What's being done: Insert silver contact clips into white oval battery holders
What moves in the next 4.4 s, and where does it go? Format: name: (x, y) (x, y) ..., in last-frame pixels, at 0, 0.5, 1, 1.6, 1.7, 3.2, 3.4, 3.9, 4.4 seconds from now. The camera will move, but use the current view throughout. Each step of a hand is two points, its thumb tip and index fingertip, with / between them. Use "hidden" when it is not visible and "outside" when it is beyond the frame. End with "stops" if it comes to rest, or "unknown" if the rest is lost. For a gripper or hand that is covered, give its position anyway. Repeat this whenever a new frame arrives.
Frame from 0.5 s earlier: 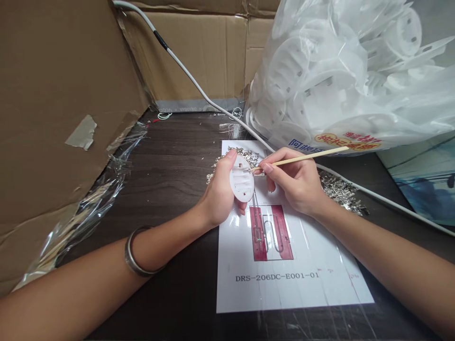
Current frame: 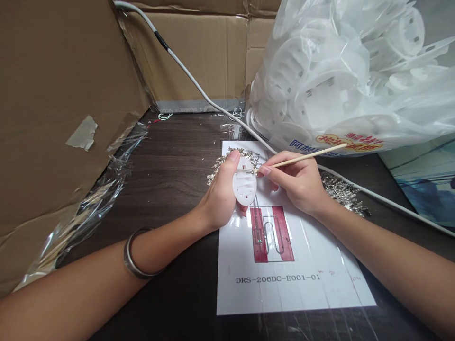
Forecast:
right hand: (256, 168)/(263, 174) (257, 162)/(267, 172) (253, 165)/(265, 174) (251, 169)/(264, 176) (251, 169)/(263, 176) (256, 165)/(260, 176) (260, 160)/(264, 175) stops

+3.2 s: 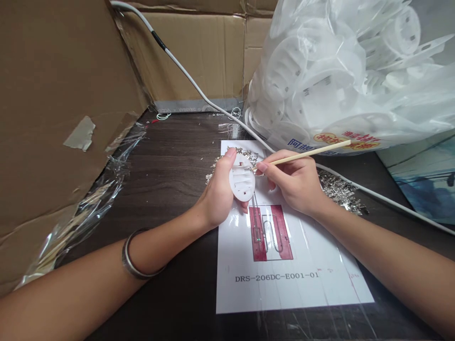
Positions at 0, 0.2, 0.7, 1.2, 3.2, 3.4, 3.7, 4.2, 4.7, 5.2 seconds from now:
right hand: (254, 165)/(259, 175) (258, 160)/(262, 174) (257, 161)/(263, 176) (257, 161)/(263, 176) (253, 167)/(259, 177) (253, 166)/(257, 175) (254, 167)/(260, 174) (252, 169)/(260, 175) (257, 162)/(263, 179) (252, 169)/(260, 185)

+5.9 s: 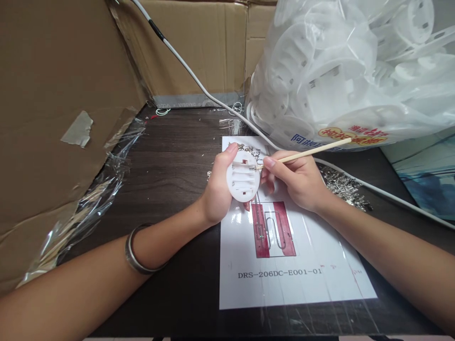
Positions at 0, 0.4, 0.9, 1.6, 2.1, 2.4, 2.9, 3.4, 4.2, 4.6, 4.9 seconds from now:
wooden chopstick: (305, 153) (305, 153) (313, 156) (307, 152) (307, 151) (307, 152) (306, 153) (324, 152) (324, 168) (308, 182) (309, 179)
right hand: (259, 159)/(266, 182) (251, 165)/(264, 184) (252, 164)/(265, 187) (259, 159)/(267, 182) (258, 158)/(265, 182) (255, 161)/(264, 184) (246, 167)/(261, 184) (271, 152)/(263, 163) (269, 147)/(262, 150) (253, 169)/(242, 165) (254, 171)/(244, 169)

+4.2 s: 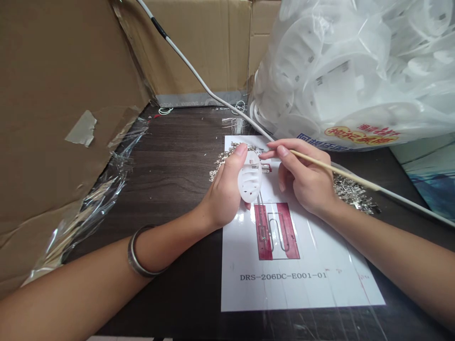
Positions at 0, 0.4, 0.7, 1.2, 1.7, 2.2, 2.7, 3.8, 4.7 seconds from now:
wooden chopstick: (331, 169) (313, 183) (315, 180) (315, 180) (315, 180) (317, 179) (309, 181) (314, 180) (313, 177)
left hand: (240, 138)/(253, 187) (246, 142)/(266, 183) (255, 145)/(259, 192) (255, 145)/(254, 197) (255, 143)/(255, 195) (247, 140)/(252, 190) (243, 138)/(253, 185) (251, 140)/(251, 188) (254, 143)/(255, 195)
right hand: (273, 147)/(265, 150) (256, 170)/(245, 165) (257, 171)/(247, 169) (258, 174)/(245, 171) (260, 175)/(247, 174) (264, 161)/(254, 155) (255, 166)/(242, 164) (259, 171)/(246, 169) (258, 172)/(247, 174)

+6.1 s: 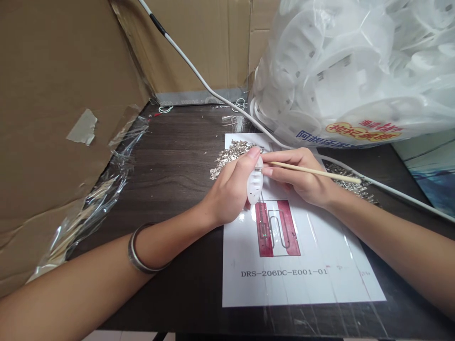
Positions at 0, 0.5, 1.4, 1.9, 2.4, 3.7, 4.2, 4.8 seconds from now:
wooden chopstick: (315, 171) (314, 178) (316, 169) (322, 169) (329, 168) (311, 179) (314, 175) (312, 174)
left hand: (256, 142)/(255, 190) (252, 141)/(254, 190) (259, 144)/(257, 189) (247, 139)/(256, 189) (251, 137)/(252, 182) (256, 142)/(256, 193) (254, 140)/(255, 192) (256, 140)/(260, 181)
right hand: (259, 173)/(248, 174) (259, 175)/(244, 168) (258, 173)/(247, 172) (268, 163)/(259, 165) (261, 159)/(263, 161) (259, 169)/(242, 168) stops

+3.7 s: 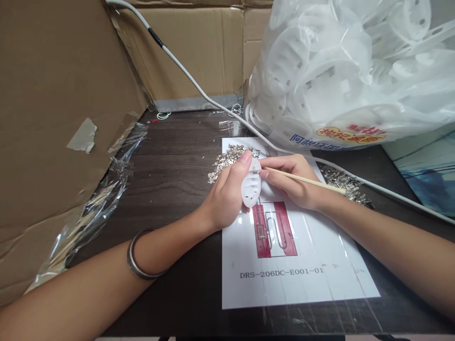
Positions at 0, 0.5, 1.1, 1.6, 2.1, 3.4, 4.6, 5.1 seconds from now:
white oval battery holder: (251, 184) (251, 182) (252, 181) (251, 182) (251, 181) (251, 181) (243, 172) (248, 182)
left hand: (251, 146)/(253, 195) (249, 145)/(252, 194) (252, 144)/(256, 184) (252, 146)/(255, 190) (249, 145)/(254, 191) (253, 147)/(255, 189) (241, 139)/(253, 176) (251, 170)/(254, 183)
right hand: (255, 172)/(239, 171) (255, 172)/(238, 172) (257, 174)/(239, 169) (254, 179)/(240, 168) (255, 181)/(240, 170) (253, 179)/(241, 176) (255, 168)/(242, 161) (252, 173)/(239, 171)

